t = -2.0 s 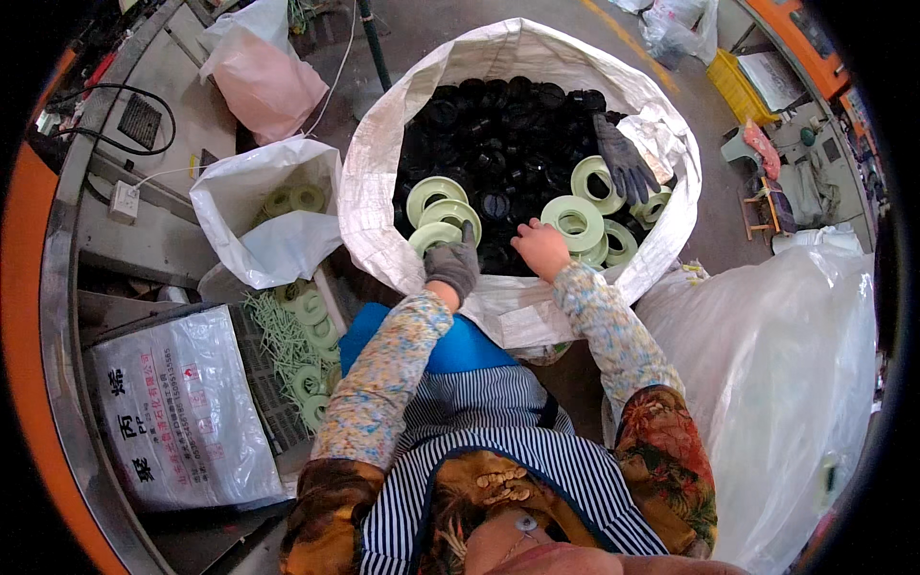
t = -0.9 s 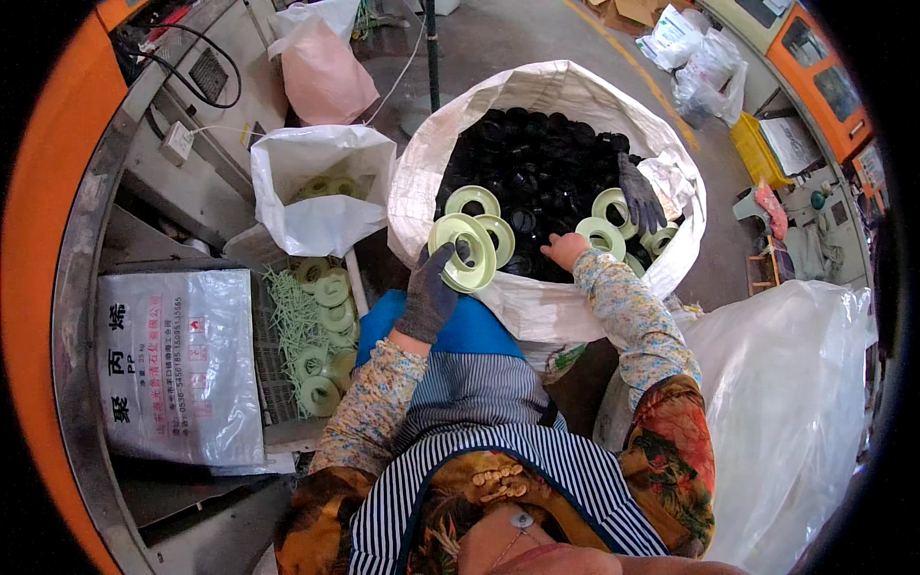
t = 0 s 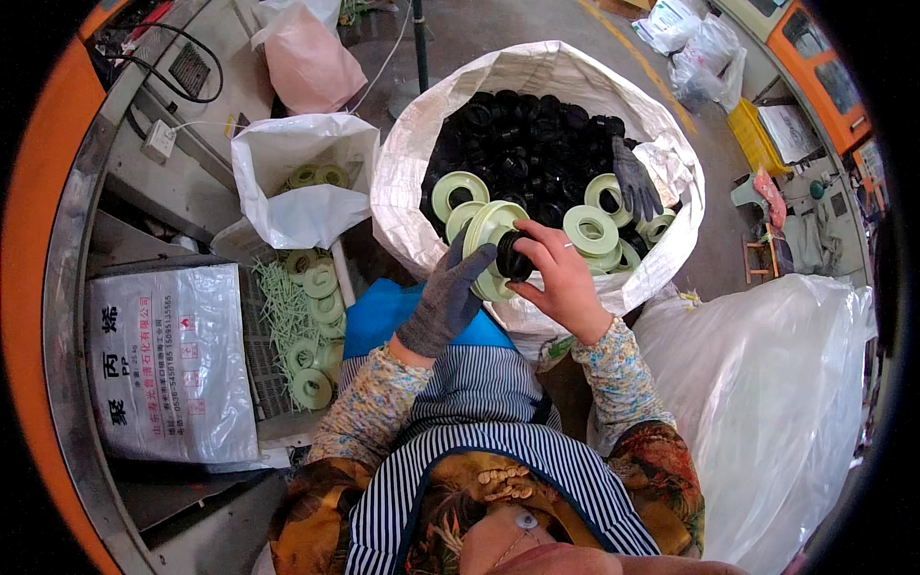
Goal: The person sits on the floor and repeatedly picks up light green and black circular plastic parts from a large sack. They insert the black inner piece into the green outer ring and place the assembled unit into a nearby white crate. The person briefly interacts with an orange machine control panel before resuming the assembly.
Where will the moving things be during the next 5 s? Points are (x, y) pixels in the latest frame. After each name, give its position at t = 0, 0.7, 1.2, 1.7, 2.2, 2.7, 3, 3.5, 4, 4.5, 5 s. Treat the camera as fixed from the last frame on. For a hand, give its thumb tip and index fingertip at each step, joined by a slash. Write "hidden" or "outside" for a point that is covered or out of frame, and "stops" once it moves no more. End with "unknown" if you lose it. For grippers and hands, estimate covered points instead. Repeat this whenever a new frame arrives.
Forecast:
light green plastic ring: (496, 250) (511, 251) (844, 285) hidden hidden hidden hidden hidden hidden hidden hidden
light green plastic ring: (466, 224) (466, 224) (466, 224) (484, 237) (500, 223) (503, 251) (512, 254) (523, 249) (767, 250) hidden hidden
light green plastic ring: (460, 197) (460, 197) (460, 197) (460, 197) (460, 197) (460, 197) (460, 197) (460, 197) (460, 197) (460, 197) (474, 221)
black round plastic insert: (515, 254) (532, 261) hidden hidden hidden hidden hidden hidden hidden hidden hidden
black round plastic insert: hidden hidden hidden hidden (519, 237) (526, 260) (536, 256) (540, 259) hidden hidden hidden
left hand: (484, 283)/(500, 248) (503, 254)/(507, 225) (473, 226)/(463, 201) (471, 240)/(457, 215) (484, 255)/(497, 222) (478, 282)/(507, 253) (498, 282)/(513, 244) (498, 264)/(502, 235) (477, 239)/(465, 213) (455, 214)/(437, 192) (466, 231)/(443, 209)
right hand: (517, 286)/(520, 248) (523, 263)/(535, 241) (758, 275)/(729, 227) (546, 257)/(547, 253) (511, 262)/(527, 243) (512, 288)/(530, 239) (509, 274)/(549, 220) (528, 264)/(538, 234) (748, 273)/(723, 223) (529, 259)/(538, 253) (540, 239)/(532, 226)

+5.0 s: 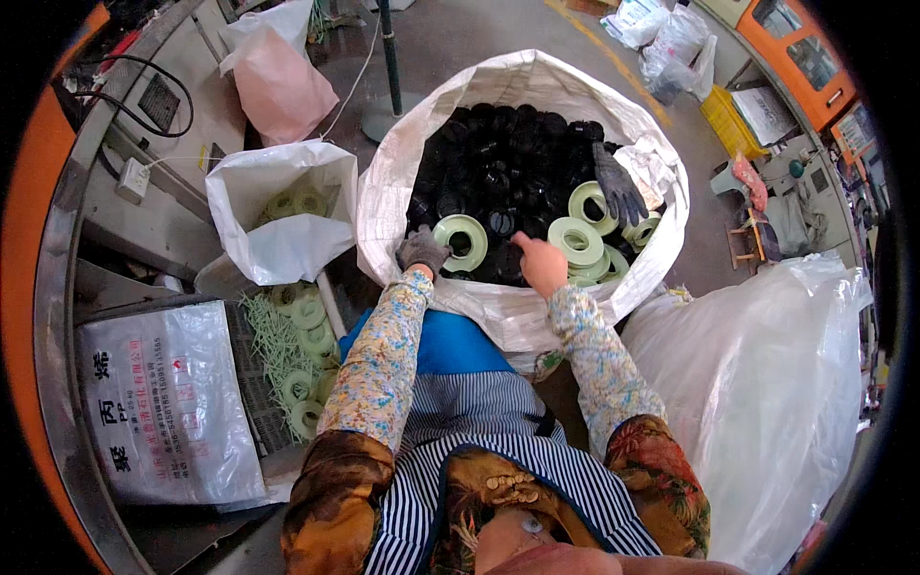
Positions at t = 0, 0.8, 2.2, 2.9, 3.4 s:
light green plastic ring: (460, 243) (465, 296) (458, 336) (477, 315) (749, 265)
black round plastic insert: (509, 262) (493, 278) (497, 300) (506, 288) hidden
left hand: (452, 251)/(426, 231) (481, 301)/(479, 262) (466, 306)/(476, 267) (473, 300)/(477, 262) (486, 260)/(475, 229)
right hand: (527, 255)/(519, 242) (505, 280)/(497, 243) (505, 329)/(474, 284) (500, 310)/(503, 263) (735, 286)/(706, 248)

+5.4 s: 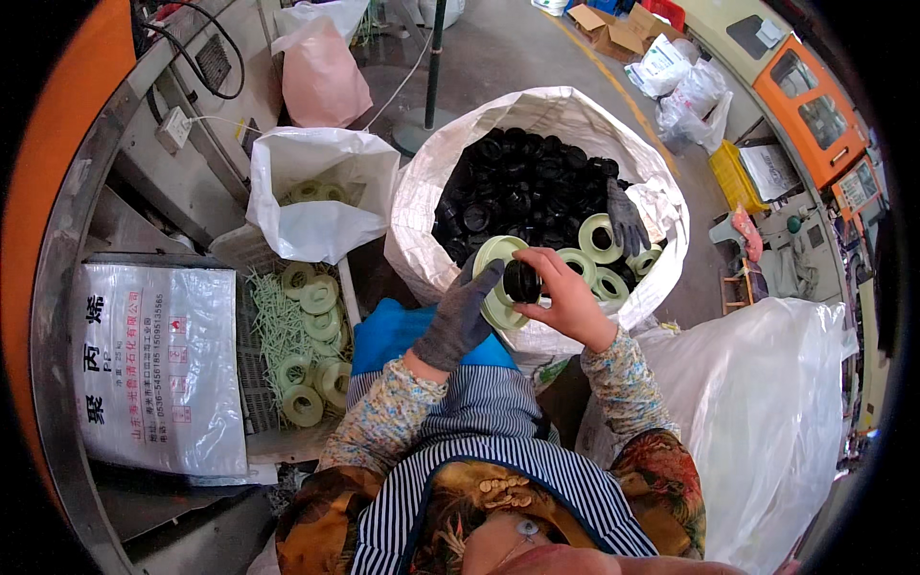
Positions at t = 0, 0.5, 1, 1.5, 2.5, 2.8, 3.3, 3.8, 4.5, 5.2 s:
light green plastic ring: (502, 282) (523, 283) (550, 279) (703, 265) hidden hidden hidden hidden hidden hidden
light green plastic ring: (574, 269) (574, 269) (574, 269) (574, 269) (503, 242) (507, 241) (518, 271) (513, 291) (514, 291) (550, 272)
black round plastic insert: (522, 280) (537, 288) (547, 299) hidden hidden hidden hidden hidden hidden hidden
black round plastic insert: hidden hidden hidden hidden hidden (545, 229) (523, 269) (517, 279) (527, 293) hidden
left hand: (503, 274)/(506, 249) (515, 306)/(534, 265) (538, 293)/(538, 256) (527, 282)/(518, 253) (502, 258)/(495, 246) (505, 255)/(493, 239) (512, 287)/(509, 256) (522, 317)/(520, 282) (510, 326)/(508, 276) (505, 294)/(505, 260)
right hand: (518, 312)/(516, 252) (528, 322)/(534, 259) (553, 278)/(533, 277) (711, 289)/(691, 257) (542, 246)/(545, 226) (537, 246)/(544, 220) (527, 295)/(527, 244) (553, 268)/(558, 249) (527, 320)/(525, 268) (557, 276)/(542, 276)

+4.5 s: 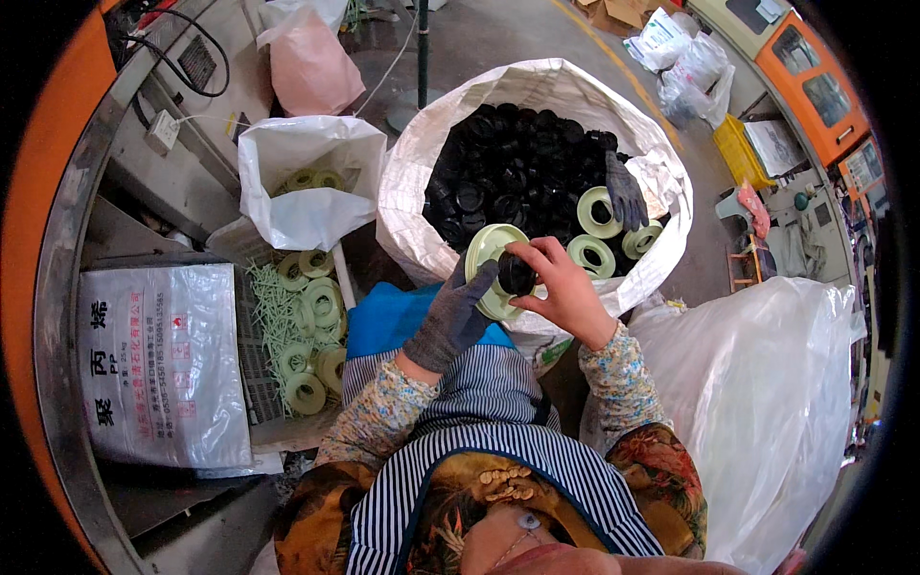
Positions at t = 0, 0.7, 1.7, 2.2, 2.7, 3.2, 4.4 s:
light green plastic ring: (499, 270) (531, 248) hidden hidden hidden hidden hidden
light green plastic ring: (589, 259) (589, 259) (589, 259) (593, 262) (550, 226) (564, 267) (585, 259)
black round plastic insert: hidden hidden (519, 218) (618, 209) (561, 234) (570, 273) (583, 282)
left hand: (503, 307)/(498, 255) (495, 274)/(495, 238) (514, 244)/(507, 244) (584, 260)/(561, 242) (543, 235)/(539, 213) (550, 271)/(549, 243) (528, 286)/(523, 246)
right hand: (519, 301)/(513, 246) (549, 253)/(535, 254) (514, 236)/(516, 224) (632, 216)/(629, 206) (565, 251)/(573, 246) (562, 296)/(580, 255) (604, 259)/(578, 243)

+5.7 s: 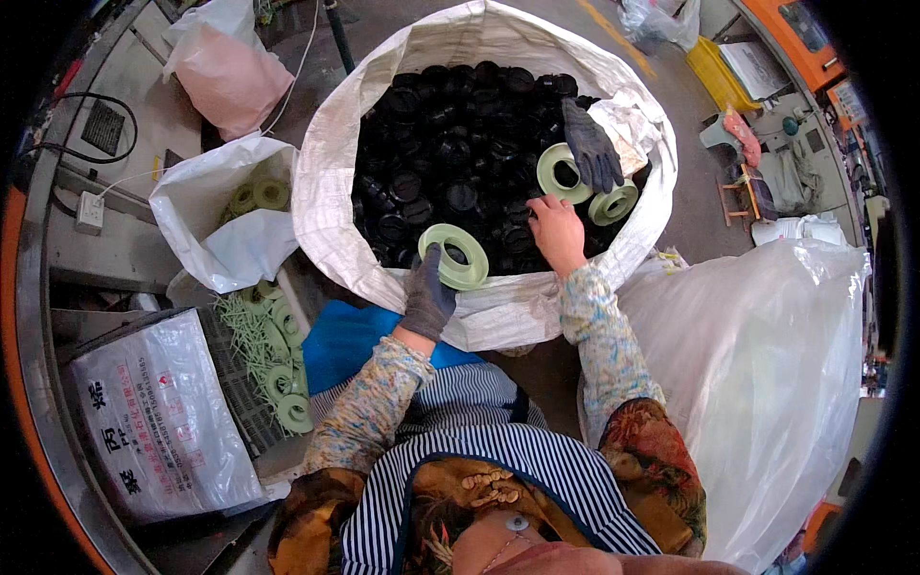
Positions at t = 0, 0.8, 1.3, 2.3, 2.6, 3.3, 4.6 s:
light green plastic ring: (453, 256) (477, 267) (458, 288) (486, 272) (759, 248) hidden hidden
light green plastic ring: (565, 174) (565, 174) (565, 174) (565, 174) (565, 174) (487, 214) (474, 246)
black round plastic insert: (523, 213) (489, 263) (477, 291) (502, 285) hidden hidden hidden
left hand: (438, 247)/(444, 238) (482, 292)/(476, 258) (466, 315)/(452, 268) (463, 306)/(458, 252) (475, 279)/(465, 240) (455, 234)/(467, 226) (481, 257)/(476, 230)
right hand: (526, 223)/(527, 208) (495, 258)/(489, 230) (480, 324)/(465, 265) (507, 269)/(497, 250) (735, 268)/(707, 219) (503, 232)/(508, 201) (488, 263)/(486, 213)

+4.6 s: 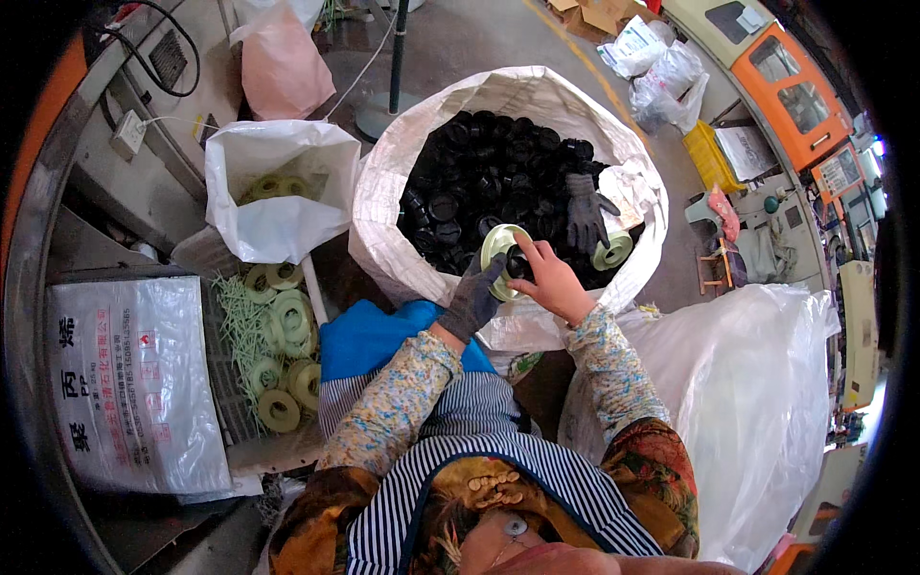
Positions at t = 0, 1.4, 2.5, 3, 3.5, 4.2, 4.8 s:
light green plastic ring: (506, 262) (584, 271) hidden hidden hidden hidden hidden
light green plastic ring: (611, 252) (611, 252) (525, 261) (526, 234) (520, 236) (555, 259) (561, 282)
black round plastic insert: (520, 263) (600, 281) hidden hidden hidden hidden hidden
black round plastic insert: hidden hidden (541, 266) (517, 240) (529, 246) (563, 273) (577, 282)
left hand: (507, 274)/(506, 251) (527, 282)/(526, 250) (494, 265)/(528, 252) (541, 289)/(547, 242) (471, 244)/(523, 234) (539, 294)/(517, 237) (584, 321)/(583, 262)
right hand: (515, 278)/(521, 236) (593, 293)/(609, 253) (543, 293)/(563, 231) (563, 194)/(543, 196) (524, 268)/(523, 213) (597, 262)/(570, 251) (605, 292)/(584, 281)

